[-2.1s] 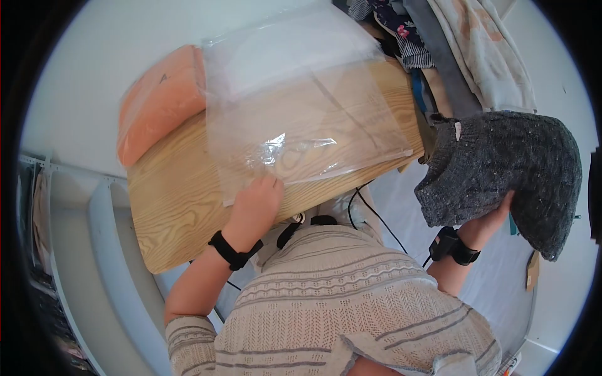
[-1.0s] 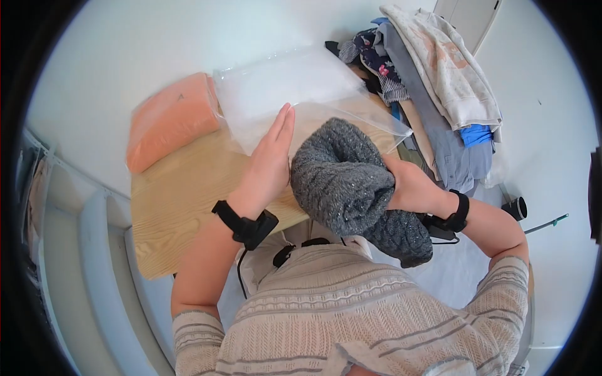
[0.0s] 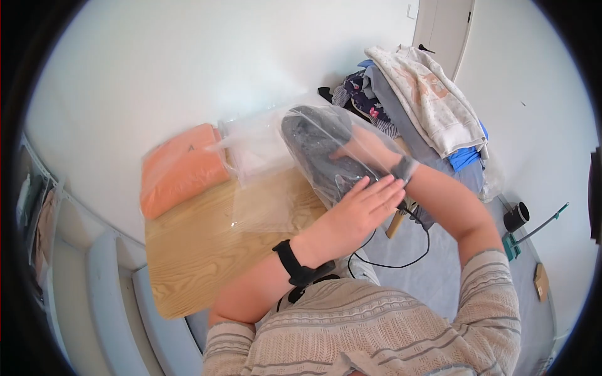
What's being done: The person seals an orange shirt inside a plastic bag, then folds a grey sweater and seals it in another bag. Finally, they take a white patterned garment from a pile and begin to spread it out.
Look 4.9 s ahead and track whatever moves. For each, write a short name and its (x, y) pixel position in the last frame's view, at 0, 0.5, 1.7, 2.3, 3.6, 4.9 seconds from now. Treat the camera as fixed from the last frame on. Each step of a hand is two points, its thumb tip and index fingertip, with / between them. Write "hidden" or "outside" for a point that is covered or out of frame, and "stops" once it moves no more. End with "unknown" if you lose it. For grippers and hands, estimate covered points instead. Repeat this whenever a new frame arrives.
grey knit sweater: (325, 155) (294, 148) (289, 154) (292, 151) (303, 156) (300, 155)
clear plastic zip bag: (325, 155) (313, 163) (311, 172) (311, 173) (327, 184) (322, 185)
left hand: (367, 217)/(401, 193) (332, 260)/(368, 237) (326, 272)/(348, 254) (294, 264)/(302, 254) (315, 244)/(316, 236) (302, 255)/(304, 249)
right hand: (336, 156)/(341, 142) (297, 153)/(315, 130) (305, 164)/(307, 160) (343, 183)/(338, 177) (390, 212)/(389, 220) (405, 203)/(406, 208)

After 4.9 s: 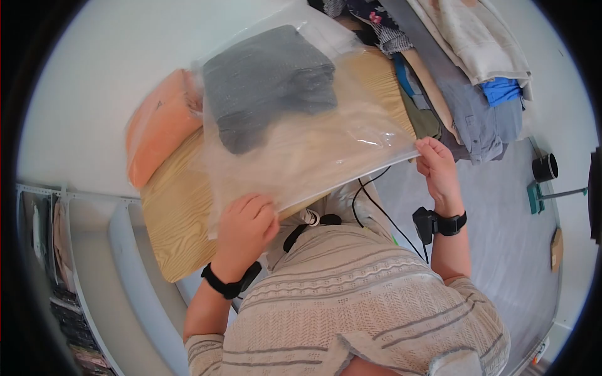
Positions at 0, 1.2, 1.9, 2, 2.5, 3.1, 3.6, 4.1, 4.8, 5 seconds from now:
grey knit sweater: (268, 83) (245, 34) (172, 122) (172, 135) (201, 190) (196, 192) (200, 195) (191, 200) (242, 89) (241, 32)
clear plastic zip bag: (292, 122) (222, 55) (140, 152) (156, 182) (207, 221) (196, 218) (204, 222) (186, 235) (188, 69) (168, 39)
empty clear plastic bag: (205, 158) (205, 158) (247, 120) (252, 116) (272, 101) (266, 49) (263, 55) (252, 42) stops
left hand: (272, 217)/(271, 211) (128, 66)/(146, 60) (46, 212)/(50, 199) (66, 236)/(70, 228) (115, 278)/(123, 277) (116, 281)/(126, 278) (121, 284)/(131, 281) (111, 274)/(117, 268) (79, 116)/(84, 96) (72, 121)/(82, 105)
right hand: (419, 142)/(419, 150) outside outside (236, 16)/(224, 41) (311, 70)/(315, 76) (328, 7)/(328, 9) (317, 36)/(328, 33) (254, 232)/(216, 164) outside outside

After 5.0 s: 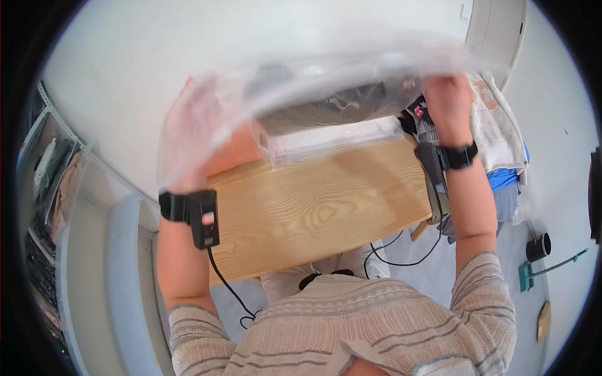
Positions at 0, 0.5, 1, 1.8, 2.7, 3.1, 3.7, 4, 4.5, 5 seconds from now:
grey knit sweater: (334, 99) (335, 168) (335, 170) (338, 173) (340, 178) (337, 172) (317, 178) (328, 180) (337, 177) (342, 178)
clear plastic zip bag: (325, 89) (340, 201) (341, 199) (341, 203) (340, 178) (337, 173) (316, 177) (326, 180) (340, 177) (343, 178)
left hand: (196, 88)/(212, 82) (250, 239)/(251, 232) (274, 238)/(274, 223) (271, 235)/(272, 214) (258, 190)/(268, 217) (261, 190)/(273, 222) (265, 207)/(272, 226) (258, 202)/(260, 207) (310, 211)/(320, 187) unknown
right hand: (447, 62)/(427, 51) (404, 223)/(411, 194) (408, 213)/(405, 202) (413, 216)/(405, 213) (413, 184)/(406, 202) (400, 164)/(409, 132) (324, 137)/(329, 139) (324, 150)/(331, 151) (385, 144)/(390, 143) (417, 183)/(409, 184)

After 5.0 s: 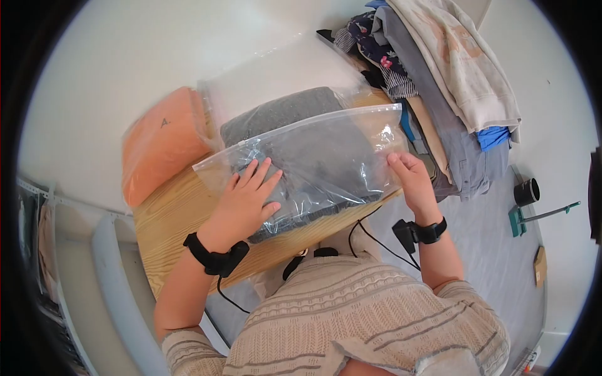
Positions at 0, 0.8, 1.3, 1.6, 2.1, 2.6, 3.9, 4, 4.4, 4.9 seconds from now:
grey knit sweater: (301, 160) (289, 156) (286, 150) (286, 148) (289, 150) (286, 145) (286, 149) stops
clear plastic zip bag: (303, 160) (292, 156) (288, 150) (287, 150) (289, 150) (286, 145) (288, 149) stops
right hand: (395, 153)/(385, 155) (334, 175)/(320, 145) (330, 172)/(313, 145) (330, 170)/(313, 146) (333, 157)/(314, 134) (318, 147)/(301, 128) (295, 179)/(293, 150) (294, 180)/(292, 149) (297, 180)/(293, 150) (361, 184)/(339, 158)

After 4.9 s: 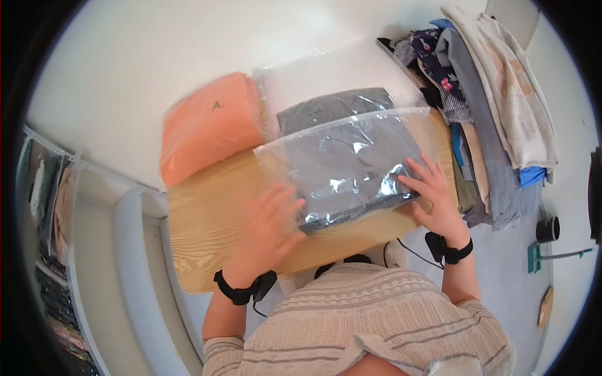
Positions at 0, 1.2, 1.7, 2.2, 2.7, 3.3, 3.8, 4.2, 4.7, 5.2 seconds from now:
grey knit sweater: (350, 158) (332, 189) (351, 219) (336, 189) (332, 189) (331, 189) (329, 189) (328, 188) (330, 189) (336, 190)
clear plastic zip bag: (350, 158) (335, 179) (351, 212) (336, 187) (332, 189) (330, 189) (328, 189) (327, 188) (329, 189) (334, 190)
left hand: (295, 227)/(289, 192) (247, 201)/(226, 171) (293, 262)/(286, 229) (261, 201)/(269, 203) (288, 232)/(273, 202) (266, 211)/(273, 206) (275, 228)/(269, 208) (272, 226)/(270, 212) (266, 222)/(266, 225) (271, 240)/(268, 221)
right hand: (416, 203)/(402, 175) (429, 190)/(436, 146) (405, 212)/(408, 188) (405, 157)/(396, 165) (397, 208)/(398, 176) (396, 215)/(401, 181) (412, 203)/(405, 181) (410, 205)/(404, 192) (403, 208)/(402, 180) (410, 183)/(408, 163)

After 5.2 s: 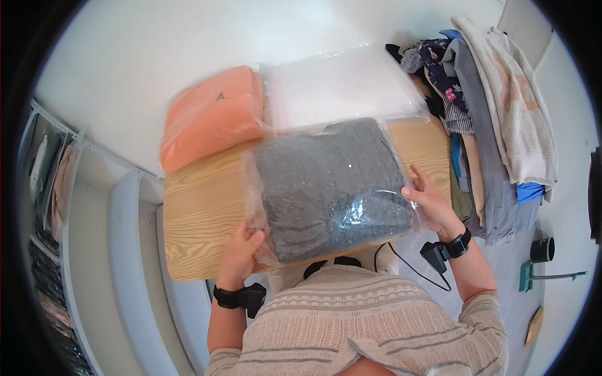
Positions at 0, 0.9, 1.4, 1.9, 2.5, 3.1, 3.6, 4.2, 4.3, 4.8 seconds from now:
grey knit sweater: (331, 190) (239, 122) (208, 101) (204, 95) (199, 104) stops
clear plastic zip bag: (329, 190) (241, 122) (211, 99) (206, 93) (203, 100) stops
white patterned garment: (513, 99) (513, 99) (513, 99) (513, 99) (525, 108) (526, 83) (526, 56) (364, 155) (354, 168) (350, 177)
left hand: (261, 232)/(260, 213) (157, 181)/(143, 156) (166, 131)/(156, 118) (167, 119)/(148, 106) (247, 148)/(234, 159) (245, 153)/(233, 163) (242, 145)/(232, 161) (259, 146)/(287, 144) (278, 156)/(290, 148) (290, 182)/(295, 162)
right hand: (404, 188)/(405, 169) (274, 106)/(279, 83) (231, 100)/(247, 80) (260, 128)/(255, 122) (488, 79)/(491, 69) (522, 56)/(525, 62) unknown

